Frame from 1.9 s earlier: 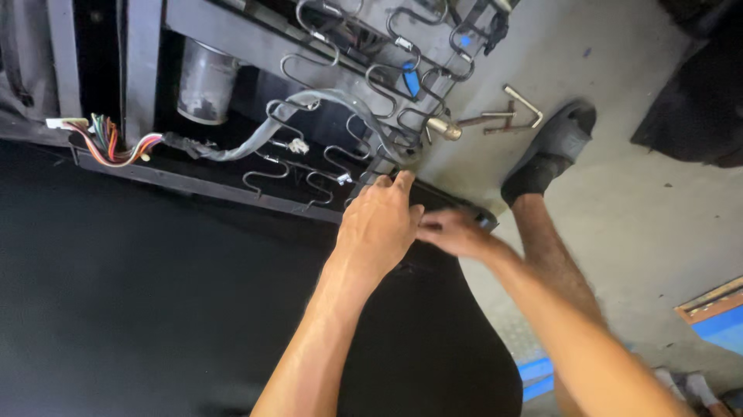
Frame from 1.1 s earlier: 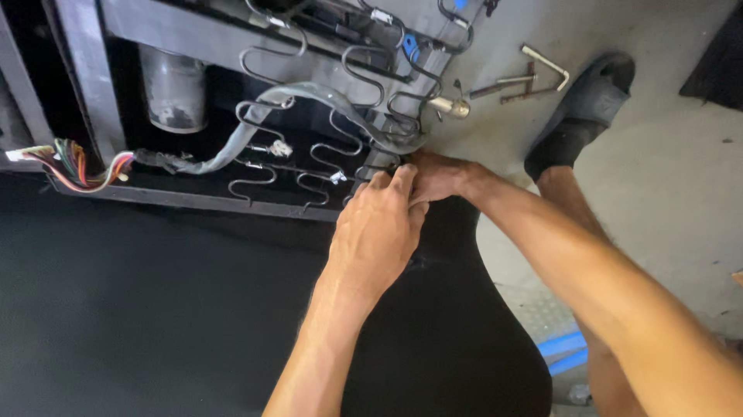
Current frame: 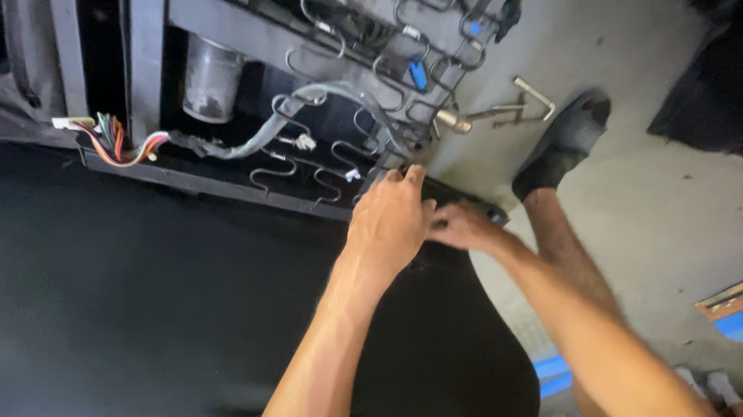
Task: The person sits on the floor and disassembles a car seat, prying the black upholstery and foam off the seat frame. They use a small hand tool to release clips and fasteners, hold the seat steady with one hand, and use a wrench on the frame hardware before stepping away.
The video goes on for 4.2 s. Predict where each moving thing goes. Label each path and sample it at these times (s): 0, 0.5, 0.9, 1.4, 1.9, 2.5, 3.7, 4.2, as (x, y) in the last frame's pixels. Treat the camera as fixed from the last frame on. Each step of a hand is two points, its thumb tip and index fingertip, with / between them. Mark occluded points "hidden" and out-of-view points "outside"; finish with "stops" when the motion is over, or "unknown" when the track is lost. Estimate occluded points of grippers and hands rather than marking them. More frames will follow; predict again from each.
silver combination wrench: hidden hidden hidden (429, 253) hidden hidden (441, 231) hidden
right hand: (418, 231)/(426, 224) (411, 214)/(406, 204) (413, 230)/(420, 228) (441, 266)/(439, 259) (429, 226)/(435, 223) (414, 224)/(407, 216) (444, 235)/(451, 242) (420, 228)/(419, 224)

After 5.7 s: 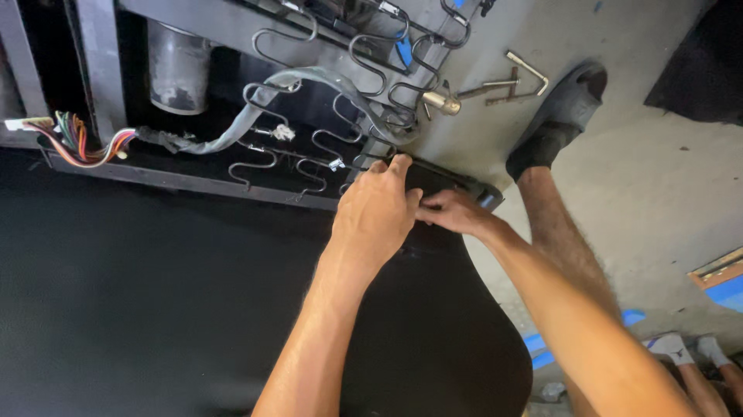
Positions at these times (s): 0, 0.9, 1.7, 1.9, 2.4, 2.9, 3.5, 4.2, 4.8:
silver combination wrench: hidden (417, 244) (421, 231) (422, 228) (424, 221) (436, 216) (428, 227) (419, 241) hidden
left hand: (418, 195)/(404, 164) (426, 184)/(412, 155) (420, 192)/(406, 159) (418, 190)/(404, 161) (421, 180)/(406, 149) (425, 180)/(411, 147) (420, 183)/(406, 153) stops
right hand: (413, 215)/(425, 220) (415, 254)/(426, 230) (413, 209)/(421, 214) (412, 207)/(413, 206) (420, 214)/(431, 221) (438, 212)/(448, 224) (416, 209)/(425, 218) (422, 244)/(424, 236) (419, 213)/(427, 212)

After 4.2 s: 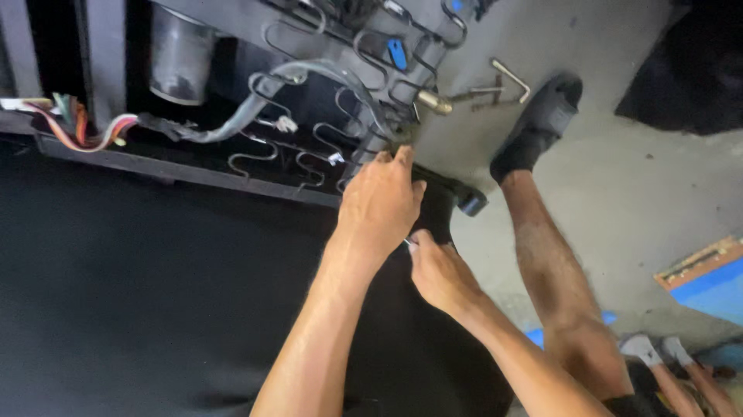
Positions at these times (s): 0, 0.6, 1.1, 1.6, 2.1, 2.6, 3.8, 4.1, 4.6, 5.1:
silver combination wrench: (411, 243) hidden hidden hidden hidden hidden (422, 218) hidden hidden hidden
right hand: (414, 247)/(416, 239) (410, 217)/(417, 217) (407, 211)/(414, 216) (412, 220)/(412, 220) (411, 242)/(415, 227) (411, 220)/(412, 222) (424, 224)/(433, 230) (411, 217)/(421, 227) (395, 207)/(396, 197) (400, 204)/(404, 195)

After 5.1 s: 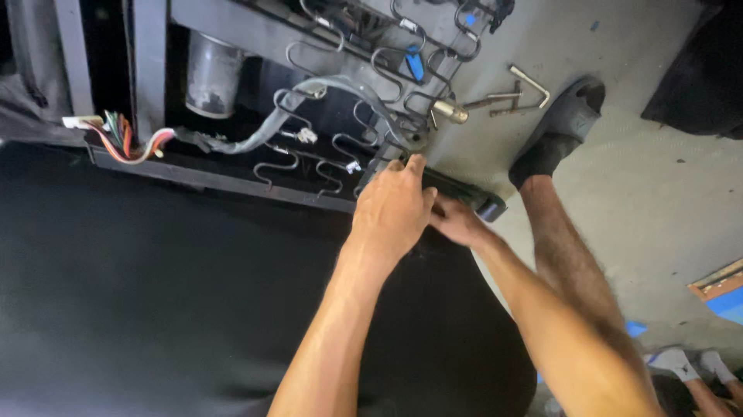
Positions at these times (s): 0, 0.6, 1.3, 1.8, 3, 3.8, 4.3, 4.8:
silver combination wrench: hidden (474, 209) (547, 249) (505, 393) (221, 232) (251, 184) (234, 173) (134, 127)
left hand: (431, 190)/(417, 162) (436, 158)/(431, 139) (114, 230)/outside (108, 216)/(4, 210) (63, 213)/(29, 209) (54, 216)/(12, 215) (48, 216)/(10, 214) (44, 218)/(7, 216)
right hand: (417, 210)/(421, 201) (469, 217)/(472, 206) (542, 275)/(532, 246) (476, 390)/(476, 371) (207, 235)/(199, 205) (238, 186)/(232, 159) (218, 178)/(216, 150) (115, 136)/(148, 130)

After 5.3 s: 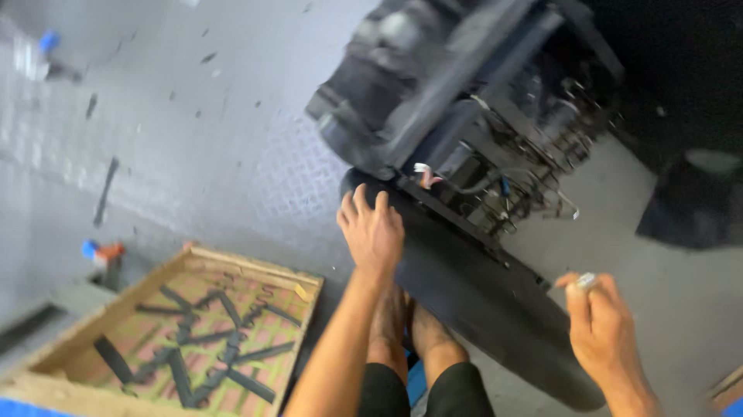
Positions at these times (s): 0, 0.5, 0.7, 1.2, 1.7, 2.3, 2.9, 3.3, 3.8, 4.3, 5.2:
silver combination wrench: (589, 287) (564, 363) (559, 366) (561, 364) (557, 361) (556, 362) (553, 360) (473, 318) (476, 316) (476, 317) (481, 319)
left hand: (392, 210)/(383, 192) (412, 211)/(411, 205) (421, 213)/(426, 216) (422, 206)/(392, 188) (410, 211)/(395, 175) (392, 205)/(377, 174) (397, 206)/(386, 171) (391, 208)/(383, 170) (394, 212)/(395, 172) (396, 211)/(391, 173) (422, 193)/(407, 181)
right hand: (576, 286)/(564, 285) (540, 338)/(540, 329) (536, 338)/(539, 328) (539, 337)/(543, 334) (535, 333)/(545, 328) (533, 338)/(546, 332) (531, 334)/(541, 328) (457, 288)/(474, 283) (458, 285)/(477, 280) (458, 286)/(477, 280) (468, 286)/(480, 283)

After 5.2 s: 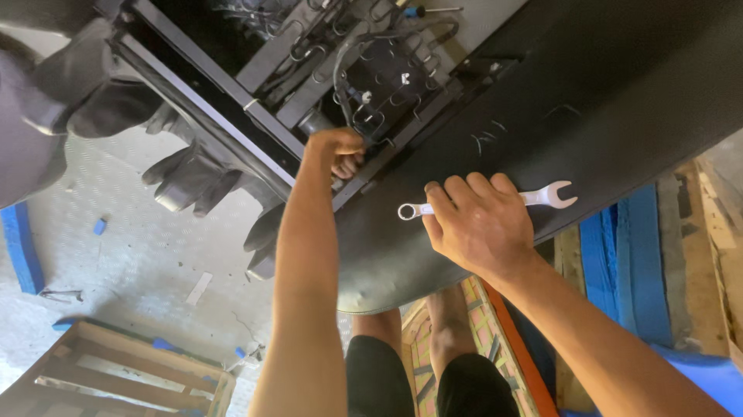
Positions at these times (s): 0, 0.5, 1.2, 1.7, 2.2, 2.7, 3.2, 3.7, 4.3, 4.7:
left hand: (373, 148)/(362, 154) (366, 152)/(354, 149) (363, 153)/(352, 149) (366, 151)/(356, 148) (367, 151)/(358, 148) (371, 150)/(363, 148) (371, 151)/(364, 149) (368, 154)/(361, 152) (365, 157)/(360, 155) (364, 160)/(358, 158)

